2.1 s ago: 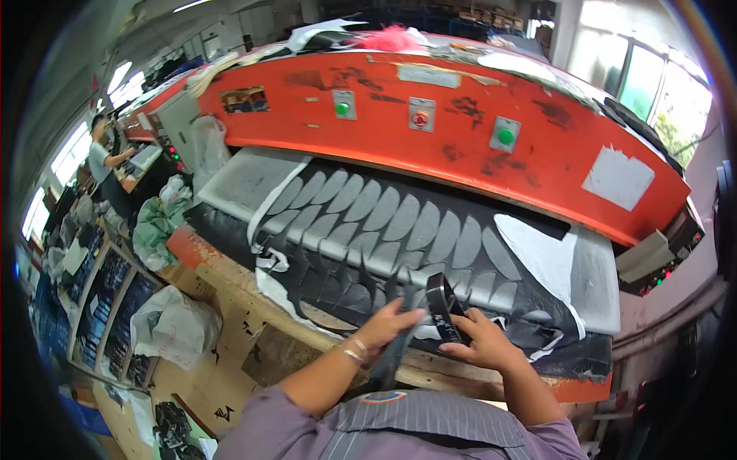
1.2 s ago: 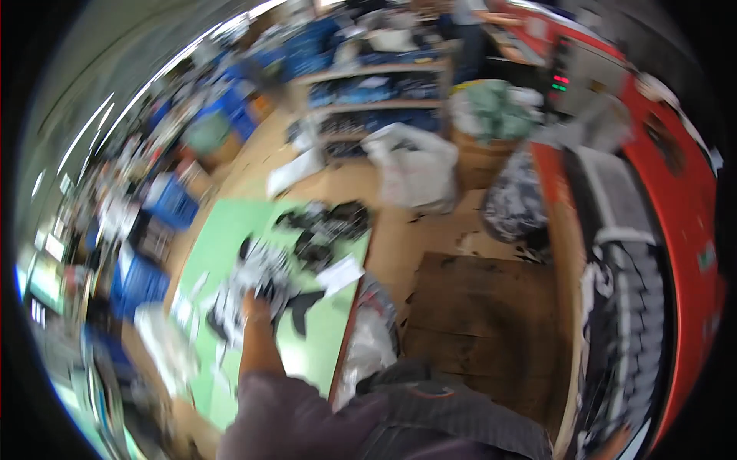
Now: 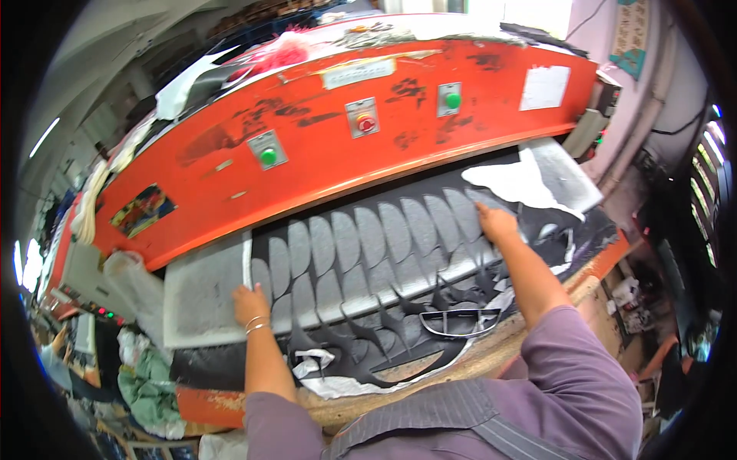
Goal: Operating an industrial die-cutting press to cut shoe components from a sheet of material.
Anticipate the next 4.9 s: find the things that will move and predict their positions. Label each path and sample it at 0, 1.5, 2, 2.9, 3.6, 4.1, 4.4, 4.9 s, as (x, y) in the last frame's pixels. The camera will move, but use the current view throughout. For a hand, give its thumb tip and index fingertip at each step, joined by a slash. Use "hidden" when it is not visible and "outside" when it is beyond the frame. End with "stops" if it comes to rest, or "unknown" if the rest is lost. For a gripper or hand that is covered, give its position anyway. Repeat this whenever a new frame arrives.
curved metal cutting die: (459, 321) (459, 321) (438, 329) (451, 217) (461, 211) (472, 220) (485, 227) (474, 215)
black sheet with white backing: (386, 264) (401, 245) (414, 268) stops
sliding press table with cutting board: (386, 287) (386, 287) (386, 287) (386, 287) (386, 287) (438, 281) (442, 298) (442, 298)
left hand: (258, 286)/(246, 292) (244, 310)/(240, 310) (445, 335)/(446, 313) (444, 216)/(454, 212) (449, 234)/(438, 202) (451, 284)/(442, 259) (334, 264)/(336, 262) (376, 279)/(372, 294)
right hand: (479, 215)/(477, 206) (455, 272)/(456, 250) (482, 208)/(487, 190) (508, 209)/(515, 190) (480, 244)/(482, 214) (482, 245)/(485, 215) (501, 224)/(511, 195) (495, 258)/(499, 251)

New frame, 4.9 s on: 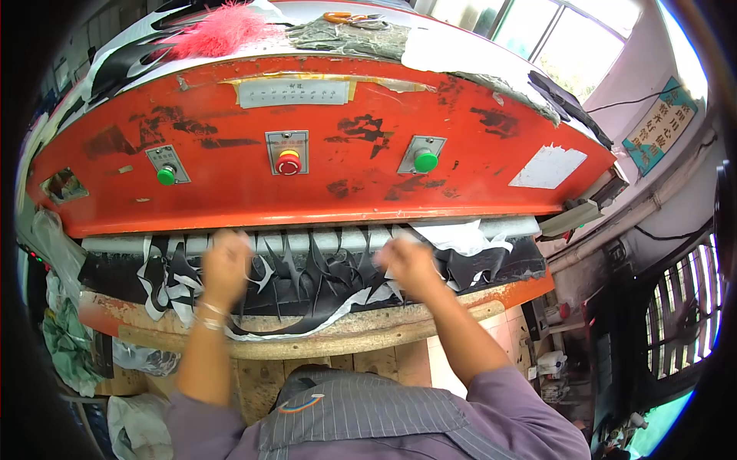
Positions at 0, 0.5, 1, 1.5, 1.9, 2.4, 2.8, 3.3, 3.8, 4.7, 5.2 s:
curved metal cutting die: (382, 211) (376, 197) (371, 185) (406, 191) (414, 194) (418, 198) (412, 197) (412, 197) (412, 197) (411, 228) (409, 177)
sliding press table with cutting board: (317, 282) (350, 263) (398, 223) (398, 223) (398, 223) (360, 252) (344, 278) (344, 278) (341, 272) stops
stack of cut shoe pieces: hidden hidden hidden hidden hidden hidden hidden hidden hidden (410, 266) (386, 228)
left hand: (250, 241)/(246, 255) (336, 329)/(333, 323) (345, 241)/(342, 230) (363, 228)/(353, 200) (387, 220)/(372, 187) (384, 225)/(368, 193) (169, 144)/(173, 144) (313, 306)/(310, 311) (371, 346)/(365, 346) (410, 236)/(398, 232) (396, 216)/(382, 211)
right hand: (380, 259)/(389, 254) (343, 338)/(361, 319) (375, 201)/(361, 183) (424, 204)/(412, 177) (437, 214)/(438, 189) (439, 215)/(442, 187) (419, 159)/(430, 139) (395, 334)/(395, 309) (409, 353)/(404, 336) (428, 252)/(420, 240) (428, 185)/(426, 155)

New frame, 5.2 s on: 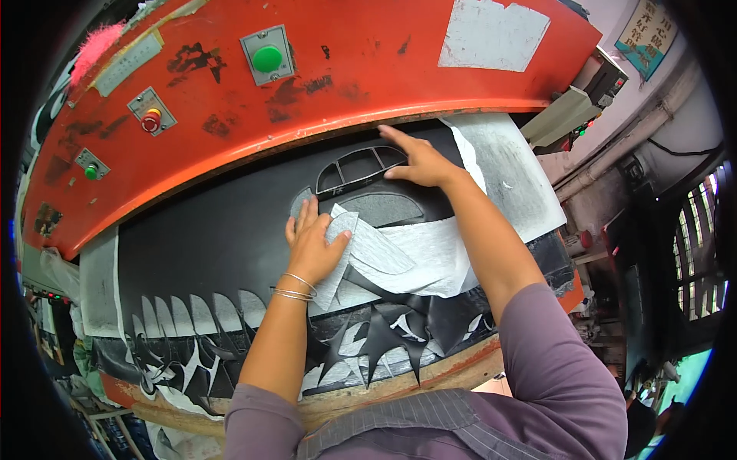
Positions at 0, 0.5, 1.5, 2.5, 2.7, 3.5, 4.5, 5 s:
curved metal cutting die: (360, 170) (358, 173) hidden (343, 175) (338, 175) (355, 178) (414, 120) (434, 176)
stack of cut shoe pieces: (334, 253) (336, 251) hidden (368, 267) (444, 361) (418, 329) (416, 327) (411, 328)
right hand: (388, 176)/(378, 134) (400, 175)/(392, 151) (398, 365)/(405, 338) (373, 189)/(341, 157) (357, 184)/(323, 155) (327, 213)/(334, 180) (437, 137)/(430, 137) (453, 224)/(445, 181)

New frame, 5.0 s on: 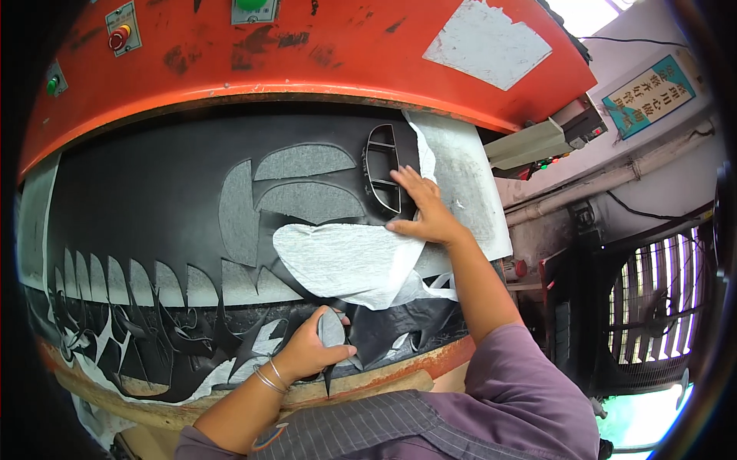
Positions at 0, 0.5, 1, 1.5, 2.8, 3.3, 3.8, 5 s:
curved metal cutting die: (382, 171) (371, 174) (367, 168) (370, 187) hidden (400, 127) (395, 164) (396, 232)
sliding press table with cutting board: (259, 264) (259, 264) (259, 264) (237, 274) (236, 277) (267, 254) stops
stack of cut shoe pieces: (330, 335) (333, 339) (325, 329) (281, 344) (223, 377) (268, 276) (312, 238) (317, 221)
left hand: (354, 353)/(343, 325) (357, 356)/(345, 328) (346, 348)/(339, 322) (249, 308)/(263, 295) (238, 410)/(240, 382) (253, 242)/(273, 235) (320, 228)/(316, 212) (315, 191)/(352, 200)
right hand: (393, 228)/(394, 180) (392, 236)/(391, 190) (390, 231)/(391, 187) (387, 235)/(389, 185) (306, 412)/(303, 394) (331, 150)/(365, 134) (348, 180)/(370, 153) (357, 263)/(352, 239)

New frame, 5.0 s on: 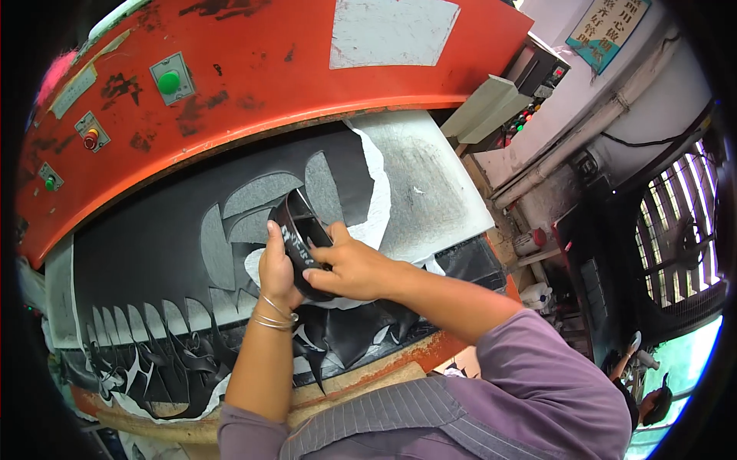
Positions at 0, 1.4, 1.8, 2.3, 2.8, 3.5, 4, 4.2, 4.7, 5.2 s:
curved metal cutting die: (304, 242) (372, 158) (367, 162) (349, 171) (349, 171) hidden hidden hidden (354, 188) (360, 190)
sliding press table with cutting board: (271, 287) (271, 287) (271, 287) (271, 287) (271, 287) (271, 287) (239, 318) (247, 311) (255, 289) (253, 296)
stack of cut shoe pieces: (280, 247) (320, 216) (325, 218) (318, 224) (199, 255) hidden (268, 448) (272, 440) (280, 421) (272, 425)
left hand: (272, 223)/(307, 224) (332, 215)/(330, 203) (336, 216)/(335, 204) (326, 214)/(326, 194) (194, 233)/(194, 221) unknown
right hand: (315, 276)/(314, 256) (362, 221)/(373, 174) (369, 222)/(379, 173) (384, 222)/(398, 173) (408, 220)/(416, 183) (115, 190)/(138, 169) (333, 444)/(329, 421) (344, 430)/(337, 413) (348, 222)/(353, 190) (348, 203)/(356, 190)

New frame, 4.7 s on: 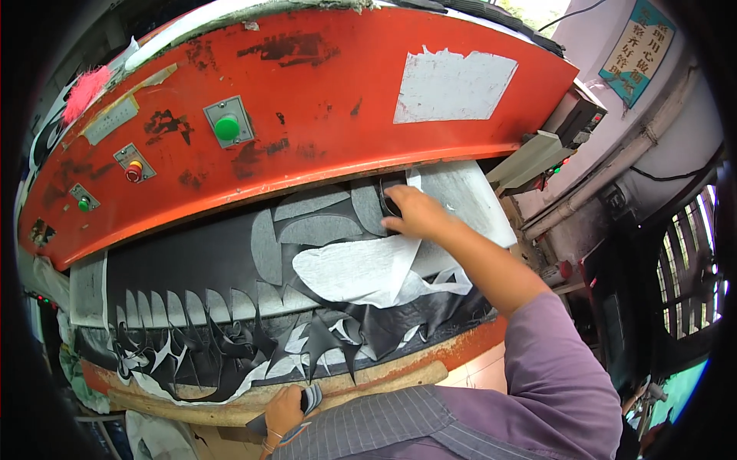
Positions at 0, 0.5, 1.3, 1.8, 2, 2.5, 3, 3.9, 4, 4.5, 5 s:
curved metal cutting die: (391, 198) (396, 200) (419, 314) (272, 280) (247, 248) (241, 242) (240, 238) (242, 266) (243, 269) (245, 285) (270, 253)
sliding press table with cutting board: (288, 287) (285, 294) (285, 294) (285, 294) (285, 294) (285, 294) (273, 296) (209, 359) (215, 356) (217, 345) (201, 315)
stack of cut shoe pieces: (302, 402) (294, 404) (402, 318) (269, 357) (212, 346) (227, 271) (224, 271) (147, 329) (189, 367) (211, 371) (174, 338)
left hand: (321, 409)/(296, 396) (308, 404)/(294, 395) (417, 309)/(411, 298) (271, 373)/(255, 351) (231, 364)/(218, 340) (235, 283)/(226, 252) (234, 285)/(227, 254) (164, 337)/(153, 322) (201, 373)/(188, 354) (224, 390)/(221, 377) (167, 323)/(182, 318)
right hand: (385, 226)/(390, 199) (386, 211)/(392, 200) (435, 353)/(426, 339) (275, 323)/(274, 292) (249, 288)/(247, 260) (252, 288)/(263, 247) (253, 286)/(262, 248) (247, 363)/(262, 347) (260, 411)/(265, 387) (273, 417)/(269, 398) (260, 260)/(276, 246)

